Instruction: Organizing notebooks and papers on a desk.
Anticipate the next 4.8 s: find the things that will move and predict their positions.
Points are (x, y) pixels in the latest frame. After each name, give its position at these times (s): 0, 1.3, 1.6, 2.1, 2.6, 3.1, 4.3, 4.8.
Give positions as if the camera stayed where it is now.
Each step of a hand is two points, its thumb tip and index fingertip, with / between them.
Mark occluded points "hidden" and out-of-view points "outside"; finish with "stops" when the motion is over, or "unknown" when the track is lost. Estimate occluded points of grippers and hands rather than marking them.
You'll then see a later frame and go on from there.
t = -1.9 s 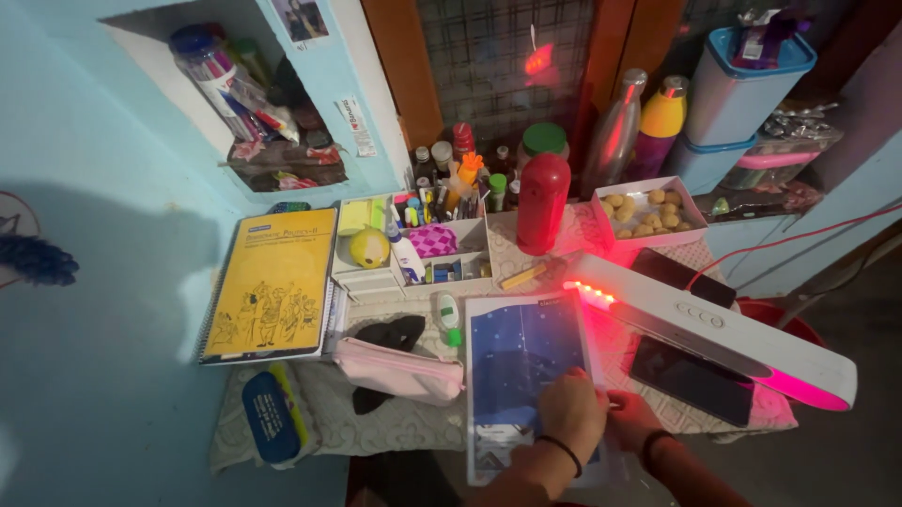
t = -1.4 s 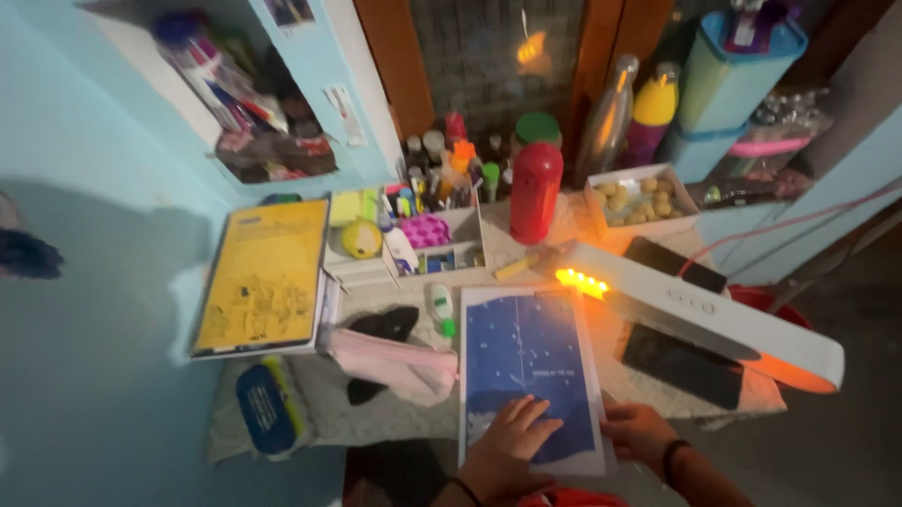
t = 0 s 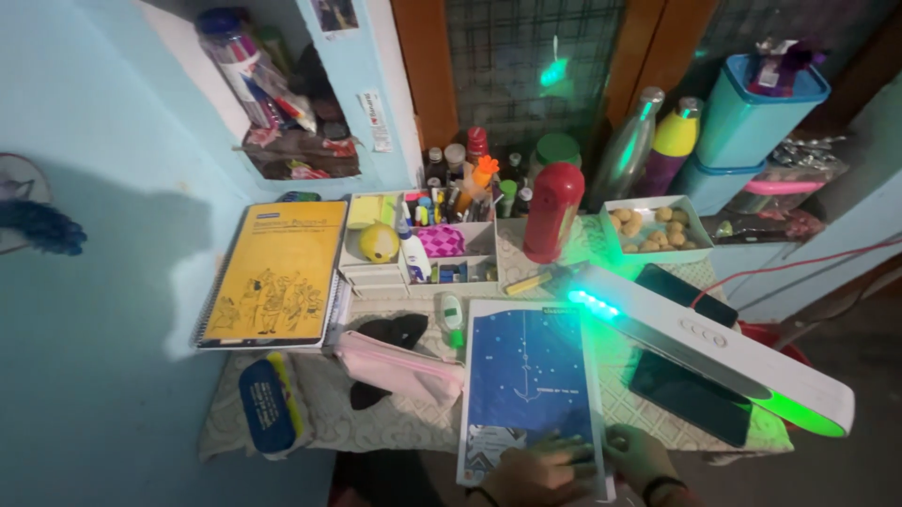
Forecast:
blue starry notebook in clear cover: (531, 390) (519, 399) (447, 285) stops
small glue bottle with green cap: (451, 320) (451, 320) (456, 317) (461, 311) (467, 305) (500, 232) (482, 224) (487, 222)
left hand: (581, 488)/(582, 465) (519, 373)/(497, 347) (479, 324)/(478, 322) (470, 324)/(459, 323) (463, 287)/(458, 304) (437, 284)/(442, 293) (447, 303)/(447, 309) (447, 301)/(447, 307)
right hand: (603, 442)/(603, 436) (595, 375)/(592, 353) (554, 369)/(549, 342) (522, 329)/(520, 317) (462, 318)/(454, 277) (486, 242)/(503, 219) (477, 231)/(491, 225) (480, 230)/(500, 229)

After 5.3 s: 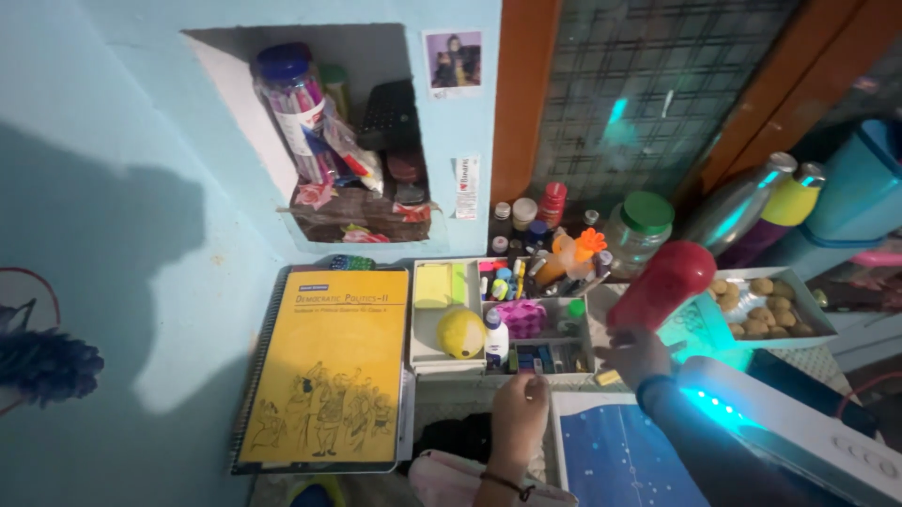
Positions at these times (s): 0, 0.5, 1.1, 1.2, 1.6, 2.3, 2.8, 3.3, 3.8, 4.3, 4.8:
yellow Democratic Politics textbook: (328, 366) (328, 366) (328, 366) (327, 368) (337, 369) (459, 452) outside outside outside outside outside
pink pencil pouch: (458, 482) (458, 482) (458, 482) (458, 482) (458, 482) (458, 482) (458, 482) (489, 485) outside outside outside
left hand: (543, 378)/(540, 383) (514, 368)/(510, 367) (291, 482)/(287, 482) (274, 461)/(258, 457) (296, 413)/(261, 420) outside/(419, 489) outside (495, 503)/(506, 501) outside outside outside
right hand: (597, 349)/(612, 332) (523, 404)/(511, 390) (401, 415)/(397, 402) (384, 411)/(397, 393) (366, 405)/(397, 385) (576, 490)/(574, 442) outside outside outside outside/(562, 493) (389, 460)/(387, 470)

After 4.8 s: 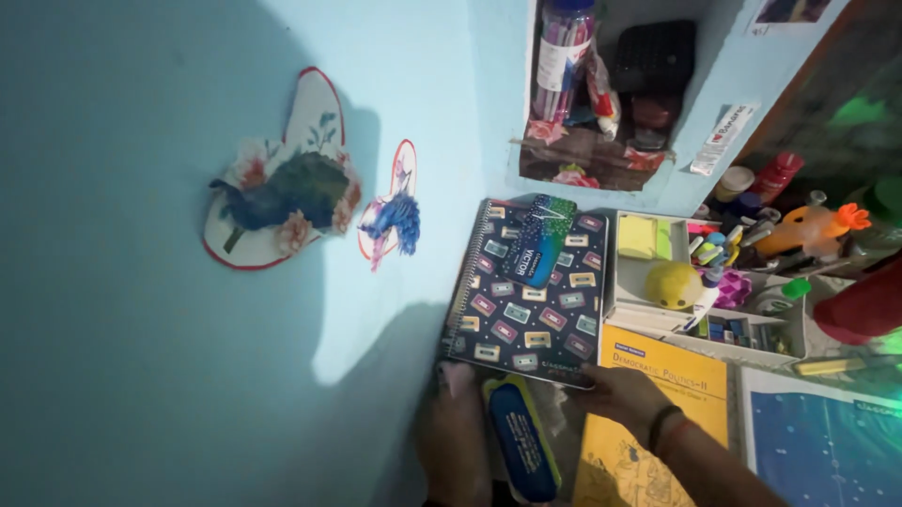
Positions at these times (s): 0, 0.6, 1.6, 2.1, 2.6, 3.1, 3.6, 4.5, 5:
pink pencil pouch: (457, 387) hidden hidden (465, 363) stops
cassette-pattern spiral notebook: (530, 293) (527, 284) hidden hidden outside stops
blue-green geometry box: (540, 241) (540, 241) (535, 237) (613, 227) (628, 232) (621, 238) (648, 245) (644, 236) (610, 225)
yellow smiley ball: (674, 286) (674, 286) (674, 286) (674, 286) (674, 286) (730, 270) (801, 249) (730, 273) (736, 280)
left hand: (463, 375)/(470, 383) (478, 358)/(459, 341) (600, 267)/(560, 266) (696, 258)/(652, 281) (705, 261)/(646, 262) (674, 254)/(621, 256) (676, 256)/(639, 254) (696, 252)/(638, 252) (668, 239)/(622, 258)
right hand: (594, 369)/(583, 379) (565, 332)/(558, 332) unknown

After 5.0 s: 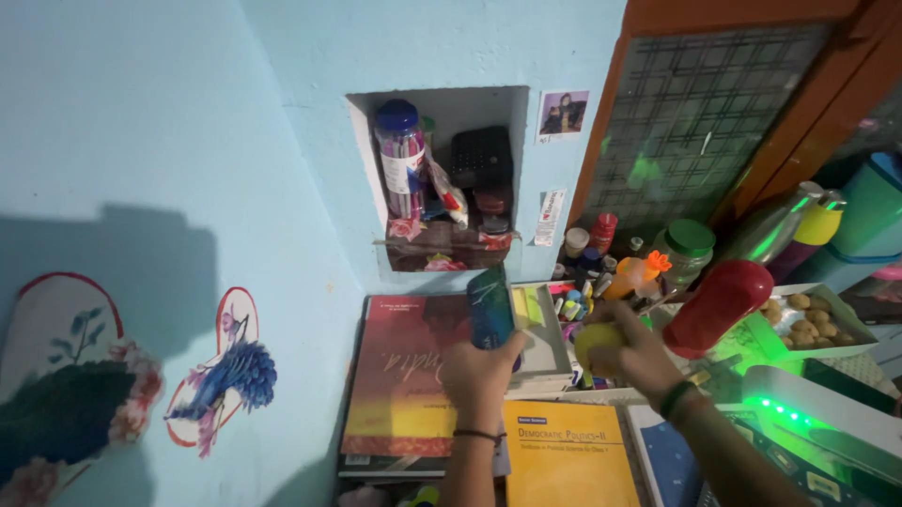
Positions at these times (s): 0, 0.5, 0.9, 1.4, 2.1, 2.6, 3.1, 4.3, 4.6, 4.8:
blue-green geometry box: (490, 310) (450, 332) (450, 341) (493, 320) (525, 306) (516, 308) (512, 307) (421, 334) (426, 331) (430, 329)
yellow smiley ball: (599, 345) (527, 329) (522, 312) (561, 282) (613, 304) (615, 311) (618, 316) (526, 307) (499, 296) (514, 294)
yellow-green sticky notes: (527, 306) (527, 306) (507, 302) (535, 262) (580, 274) (581, 280) (585, 285) (504, 302) (492, 296) (503, 290)
left hand: (523, 333)/(492, 357) (474, 354)/(458, 373) (473, 365)/(444, 386) (521, 353)/(482, 356) (558, 334)/(503, 330) (555, 333)/(498, 336) (545, 335)/(492, 329) (446, 360)/(422, 375) (450, 357)/(424, 371) (452, 357)/(426, 368)
right hand: (588, 354)/(588, 319) (503, 315)/(533, 309) (508, 291)/(521, 297) (539, 265)/(558, 257) (590, 275)/(596, 272) (589, 281)/(596, 281) (595, 286)/(601, 285) (522, 281)/(520, 294) (498, 274)/(495, 286) (506, 274)/(525, 283)

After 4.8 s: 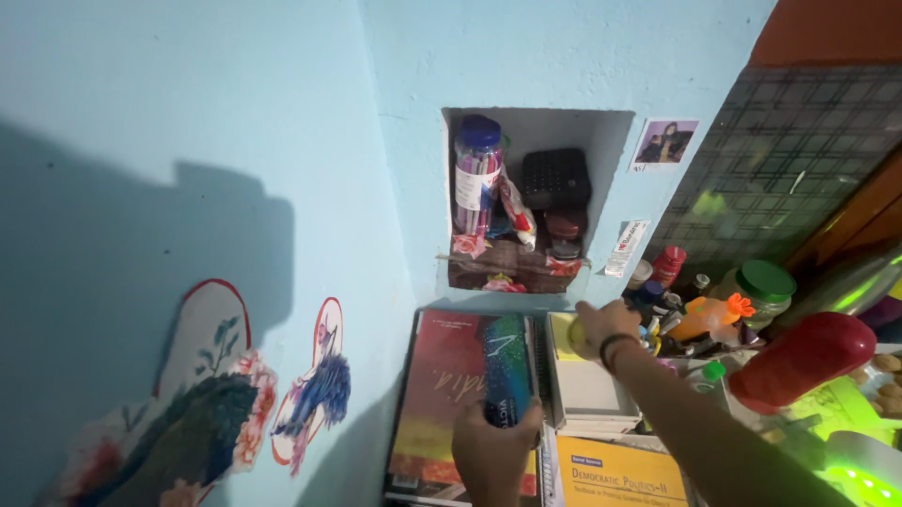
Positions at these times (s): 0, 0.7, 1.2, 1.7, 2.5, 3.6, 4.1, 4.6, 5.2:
blue-green geometry box: (507, 370) (523, 327) (520, 284) (569, 165) (540, 171) (530, 171) (514, 169) (506, 171) (535, 165)
yellow smiley ball: (582, 335) (579, 371) hidden hidden hidden hidden hidden hidden (606, 382)
left hand: (534, 404)/(501, 412) (553, 355)/(515, 365) (535, 301)/(531, 319) (567, 167)/(569, 189) (525, 176)/(513, 178) (518, 194)/(508, 185) (502, 210)/(520, 211) (504, 222)/(520, 224) (521, 206)/(535, 206)
right hand: (572, 314)/(591, 324) (577, 355)/(586, 345) (541, 361)/(544, 306) (558, 224)/(579, 215) (552, 188)/(538, 203) (533, 200)/(522, 204) (510, 203)/(538, 158) (507, 218)/(524, 169) (540, 206)/(573, 158)

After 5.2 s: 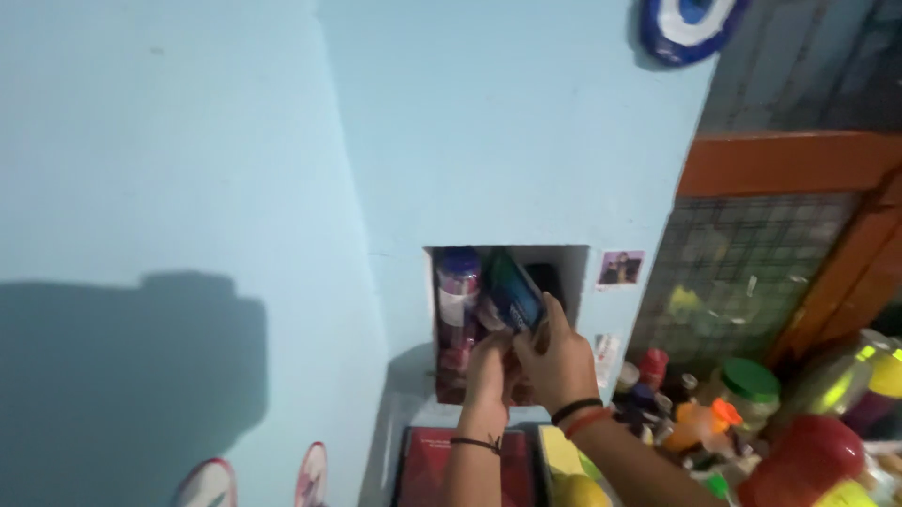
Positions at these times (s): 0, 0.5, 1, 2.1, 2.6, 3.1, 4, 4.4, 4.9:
blue-green geometry box: (513, 296) (688, 468) (818, 377) (791, 378) stops
red and yellow India notebook: (444, 469) (444, 469) (444, 469) (444, 469) (444, 469) outside outside outside outside
left hand: (503, 332)/(517, 331) (611, 434)/(606, 423) (762, 363)/(758, 370) (789, 393)/(782, 382) outside outside outside outside outside
right hand: (519, 336)/(545, 292) outside/(782, 447) outside/(901, 381) outside unknown

